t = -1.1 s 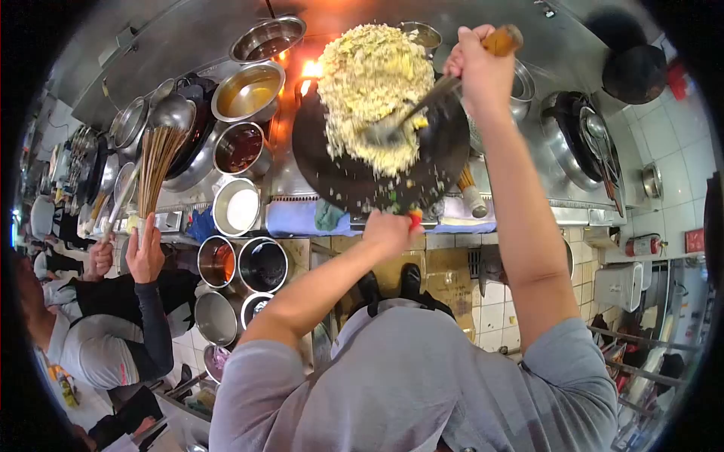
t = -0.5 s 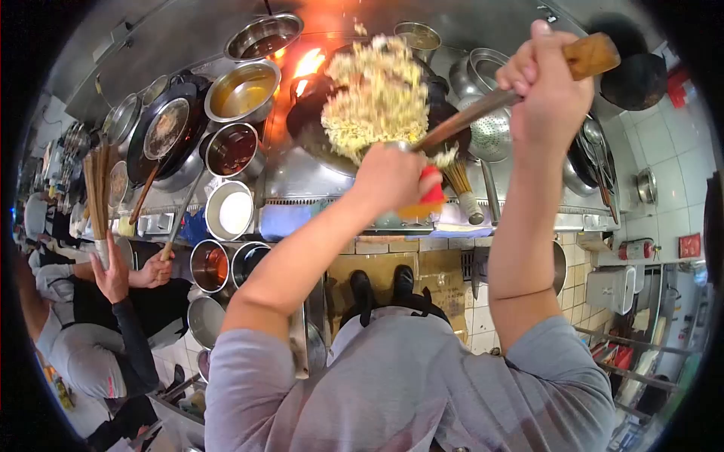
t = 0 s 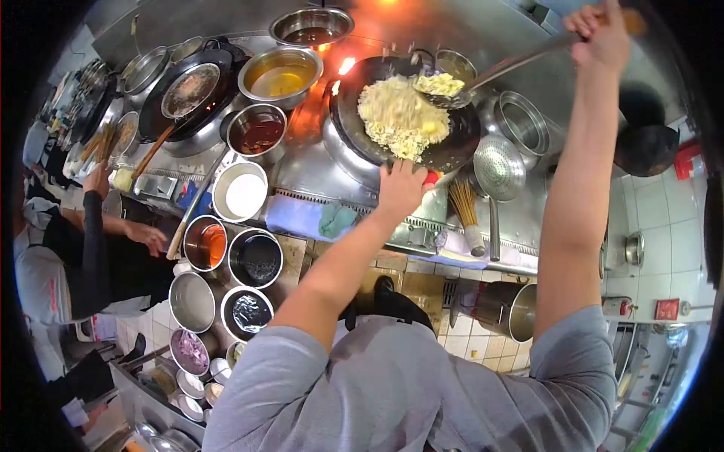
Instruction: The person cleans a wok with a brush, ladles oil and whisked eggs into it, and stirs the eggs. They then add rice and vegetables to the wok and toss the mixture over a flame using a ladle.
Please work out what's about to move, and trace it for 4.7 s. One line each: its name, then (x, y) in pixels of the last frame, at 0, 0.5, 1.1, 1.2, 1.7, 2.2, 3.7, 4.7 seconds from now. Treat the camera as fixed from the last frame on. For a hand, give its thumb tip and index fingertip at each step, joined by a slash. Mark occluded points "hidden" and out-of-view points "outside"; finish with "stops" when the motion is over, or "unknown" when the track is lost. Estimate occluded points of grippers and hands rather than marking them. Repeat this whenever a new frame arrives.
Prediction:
metal ladle with wooden handle: (518, 61) (477, 112) (464, 79) (461, 75) (463, 67) (484, 110) (458, 76) (486, 98)
right hand: (607, 3)/(602, 18) (512, 59)/(513, 74) (493, 38)/(496, 52) (478, 12)/(485, 24) (480, 23)/(483, 34) (504, 63)/(511, 83) (482, 36)/(487, 47) (505, 53)/(517, 71)

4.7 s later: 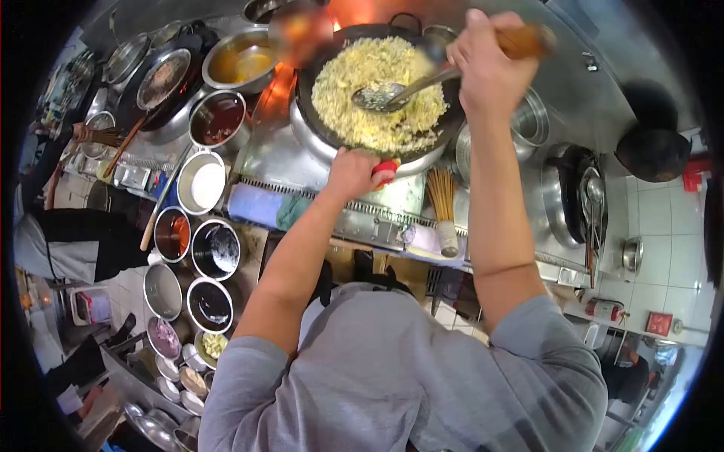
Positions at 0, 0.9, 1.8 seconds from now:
black wok with fried rice: (380, 96) (382, 93) (365, 142)
metal ladle with wooden handle: (436, 77) (449, 72) (462, 126)
red pot-holder cloth: (385, 172) (384, 173) (407, 209)
left hand: (393, 175)/(373, 169) (384, 174)/(369, 171) (417, 209)/(390, 201)
right hand: (465, 15)/(482, 39) (507, 35)/(507, 51) (558, 20)/(559, 41)

